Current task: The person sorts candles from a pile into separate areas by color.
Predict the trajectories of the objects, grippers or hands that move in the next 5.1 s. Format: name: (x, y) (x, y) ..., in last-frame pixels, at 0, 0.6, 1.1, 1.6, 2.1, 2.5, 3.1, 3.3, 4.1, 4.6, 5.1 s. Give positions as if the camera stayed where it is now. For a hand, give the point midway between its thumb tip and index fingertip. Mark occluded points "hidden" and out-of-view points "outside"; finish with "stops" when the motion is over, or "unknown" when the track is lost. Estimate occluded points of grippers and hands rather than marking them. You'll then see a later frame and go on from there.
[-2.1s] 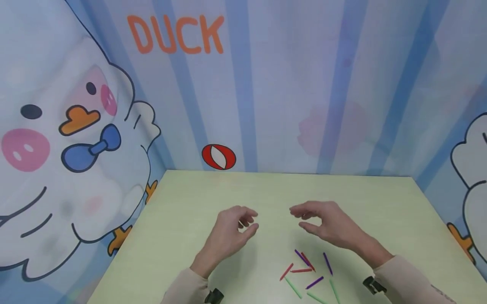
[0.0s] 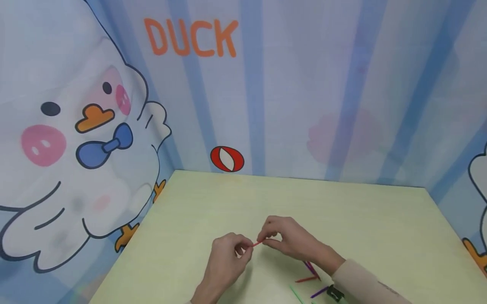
red candle: (257, 243) (212, 267) (217, 281) (215, 285) (217, 283) stops
red candle: (314, 268) (314, 268) (314, 268) (314, 268) (314, 268) (314, 268) (314, 268) (314, 268) (316, 268) (317, 268) (318, 253)
left hand: (251, 240) (212, 264) (214, 281) (214, 279) (218, 265) (242, 231) (308, 242) (311, 250) (310, 256) (309, 253) (307, 242)
right hand: (258, 236) (215, 254) (218, 267) (220, 267) (224, 256) (261, 222) (311, 247) (314, 260) (313, 264) (317, 261) (318, 249)

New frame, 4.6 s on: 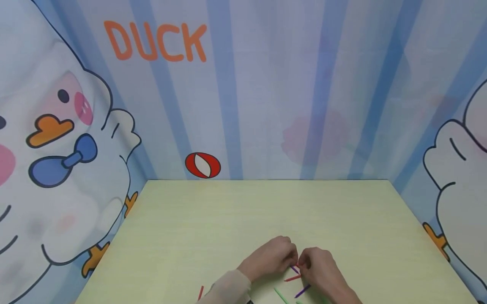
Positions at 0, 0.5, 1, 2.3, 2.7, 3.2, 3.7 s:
red candle: (297, 266) (296, 251) (276, 226) (203, 286) (202, 289) (201, 290) hidden
left hand: (289, 252) (286, 241) (268, 221) (202, 280) (200, 285) (200, 285) unknown
right hand: (297, 258) (298, 247) (277, 219) (204, 267) (202, 273) (202, 275) unknown

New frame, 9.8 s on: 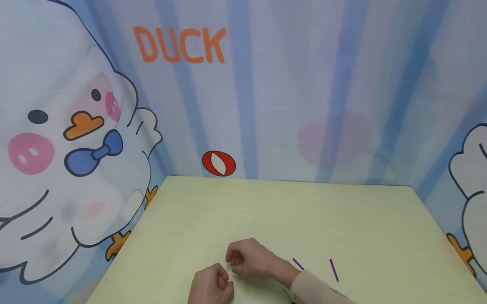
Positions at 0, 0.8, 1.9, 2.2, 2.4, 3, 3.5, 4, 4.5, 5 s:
green candle: (290, 297) (290, 297) (290, 293) (291, 296) (292, 290) (283, 239) (283, 229) (283, 236) stops
left hand: (230, 271) (278, 245) (283, 280) (281, 281) (282, 275) (275, 231) (274, 223) (273, 228) (274, 228) (285, 235)
right hand: (232, 257) (287, 226) (296, 288) (296, 286) (296, 279) (286, 231) (287, 223) (286, 229) (287, 228) (304, 232)

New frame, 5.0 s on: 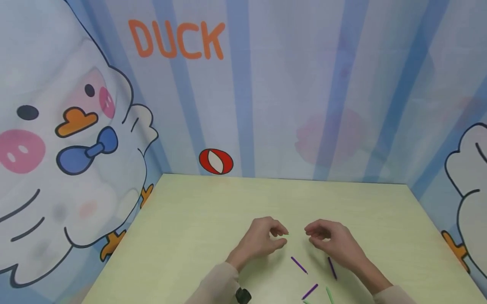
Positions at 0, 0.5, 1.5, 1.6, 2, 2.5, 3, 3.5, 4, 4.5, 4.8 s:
green candle: (307, 302) (307, 302) (307, 302) (307, 302) (307, 302) outside (311, 291) (288, 234) (282, 235) stops
left hand: (283, 232) (302, 269) (305, 280) (305, 280) (303, 280) (303, 294) (300, 279) (281, 229) (274, 226) stops
right hand: (302, 229) (311, 271) (308, 279) (308, 278) (309, 279) (311, 295) (308, 282) (289, 227) (284, 228) stops

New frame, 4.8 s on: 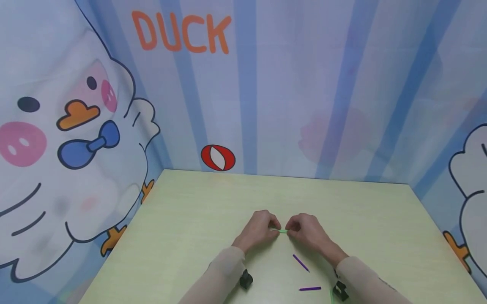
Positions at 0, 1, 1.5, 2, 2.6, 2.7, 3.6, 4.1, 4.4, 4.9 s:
green candle: (331, 297) (331, 297) (333, 299) (332, 291) (296, 235) (291, 229) (281, 230) (282, 230) (281, 231) (285, 231)
right hand: (284, 226) (326, 279) (326, 282) (326, 278) (296, 229) (292, 225) (284, 224) (282, 224) (283, 227) (302, 224)

